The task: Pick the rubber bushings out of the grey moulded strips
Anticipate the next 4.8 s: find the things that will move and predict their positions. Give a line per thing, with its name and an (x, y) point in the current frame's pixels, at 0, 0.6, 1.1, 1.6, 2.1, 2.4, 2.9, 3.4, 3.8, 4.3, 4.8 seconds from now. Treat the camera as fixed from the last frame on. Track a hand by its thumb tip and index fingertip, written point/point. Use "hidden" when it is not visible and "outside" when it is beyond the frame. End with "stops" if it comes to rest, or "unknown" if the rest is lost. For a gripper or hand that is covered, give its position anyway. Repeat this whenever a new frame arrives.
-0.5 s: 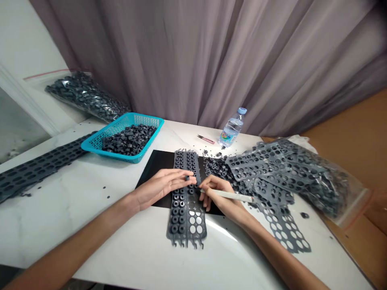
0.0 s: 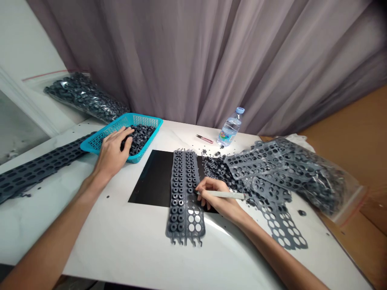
white pen-shaped tool: (224, 194) (223, 197) (228, 193) (229, 193) (228, 193) (229, 192) (227, 191) (224, 194) (231, 191) (229, 192) (229, 194)
black rubber bushing: hidden hidden hidden (182, 173) (171, 159) hidden hidden hidden hidden hidden hidden
black rubber bushing: hidden hidden hidden hidden hidden hidden hidden hidden hidden (185, 174) (145, 138)
left hand: (133, 137)/(136, 130) (192, 193)/(193, 191) (172, 162)/(175, 161) (181, 169)/(189, 170) (168, 155)/(176, 156) (129, 133)/(132, 125) (164, 151)/(169, 145) (195, 176)/(196, 180) (178, 164)/(182, 162) (183, 170)/(192, 172) (141, 138)/(150, 133)
right hand: (200, 191)/(199, 192) (199, 193)/(199, 194) (203, 187)/(202, 187) (203, 184)/(203, 185) (204, 185)/(203, 186) (206, 188)/(205, 187) (205, 188)/(204, 187) (203, 189)/(203, 191) (206, 185)/(205, 185) stops

